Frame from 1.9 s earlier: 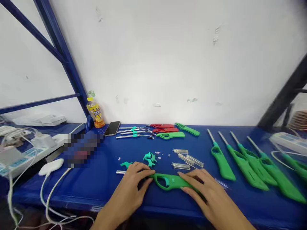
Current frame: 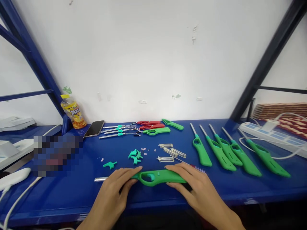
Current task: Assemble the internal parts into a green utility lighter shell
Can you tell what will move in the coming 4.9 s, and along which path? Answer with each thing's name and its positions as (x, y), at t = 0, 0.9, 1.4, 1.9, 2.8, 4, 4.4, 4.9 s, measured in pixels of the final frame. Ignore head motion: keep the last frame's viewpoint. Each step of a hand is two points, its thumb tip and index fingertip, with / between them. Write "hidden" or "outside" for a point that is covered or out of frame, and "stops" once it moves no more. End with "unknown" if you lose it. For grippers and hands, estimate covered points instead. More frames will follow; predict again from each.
green utility lighter with metal nozzle: (150, 177) (149, 182) (149, 187) (146, 184) (144, 182) stops
left hand: (134, 176)/(144, 168) (138, 183)/(148, 174) (142, 189)/(154, 177) (146, 193)/(153, 175) (144, 189)/(157, 172) (144, 189)/(159, 177) stops
right hand: (170, 181)/(164, 168) (171, 188)/(163, 178) (165, 199)/(159, 179) (168, 188)/(160, 176) (178, 167)/(175, 168) (159, 147)/(171, 157) (154, 148)/(155, 144) (153, 153)/(154, 150)

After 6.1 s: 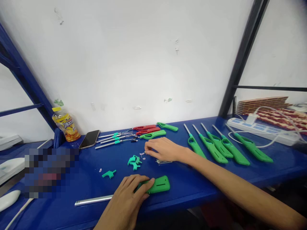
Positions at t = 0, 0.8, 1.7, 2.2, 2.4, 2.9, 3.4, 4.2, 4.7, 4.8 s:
tiny metal screw: (145, 152) (160, 142) (165, 177) stops
right hand: (146, 152)/(148, 154) (161, 144)/(162, 148) (166, 176)/(164, 182) (166, 177)/(166, 181) (166, 177)/(167, 182) (166, 178)/(166, 182) (165, 175)/(167, 180) (165, 176)/(165, 182) stops

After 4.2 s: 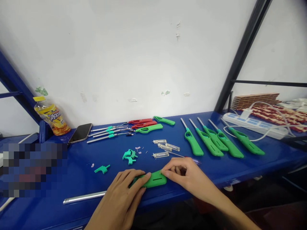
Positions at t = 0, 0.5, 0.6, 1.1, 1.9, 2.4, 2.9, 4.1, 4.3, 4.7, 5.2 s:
screwdriver with red and clear handle: (185, 157) (185, 157) (185, 157) (185, 157) (185, 157) (185, 157) (187, 158) (183, 156) (175, 160) (183, 165) (173, 141)
right hand: (161, 170)/(161, 176) (161, 173)/(162, 177) (161, 172)/(161, 176) (161, 168)/(162, 173) (163, 165)/(162, 176) (164, 165)/(164, 178) (184, 159)/(185, 154) (176, 155)/(173, 156) (174, 165)/(168, 157) (184, 163)/(179, 163) (169, 142)/(166, 135)

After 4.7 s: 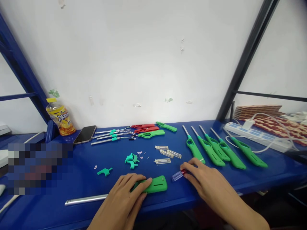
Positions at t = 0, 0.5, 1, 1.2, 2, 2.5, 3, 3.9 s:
screwdriver with red and clear handle: (184, 172) (176, 147) (171, 154) (167, 156) (168, 155) (166, 160) (168, 159) (168, 164)
right hand: (185, 170)/(180, 170) (172, 148)/(169, 141) (167, 154)/(167, 148) (165, 157)/(164, 151) (165, 157)/(165, 153) (162, 165)/(169, 138) (166, 159)/(171, 148) (165, 154)/(163, 171)

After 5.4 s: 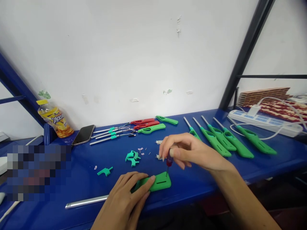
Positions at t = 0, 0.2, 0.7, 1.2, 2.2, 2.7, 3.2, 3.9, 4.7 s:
left hand: (145, 191)/(159, 175) (145, 192)/(158, 176) (145, 192)/(158, 175) (145, 192)/(157, 175) (144, 191)/(157, 174) (145, 192)/(157, 176) (147, 188)/(153, 177) (145, 191)/(156, 179) (147, 193)/(156, 181)
right hand: (167, 152)/(164, 159) (167, 162)/(170, 151) (163, 167)/(168, 151) (163, 163)/(172, 152) (164, 148)/(166, 152) (166, 144)/(163, 158) (166, 141)/(159, 161) (162, 155)/(162, 161) (158, 148)/(162, 146)

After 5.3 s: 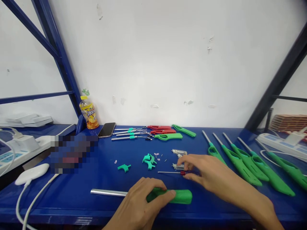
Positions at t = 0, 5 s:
right hand: (185, 175)/(178, 168) (185, 132)/(186, 126)

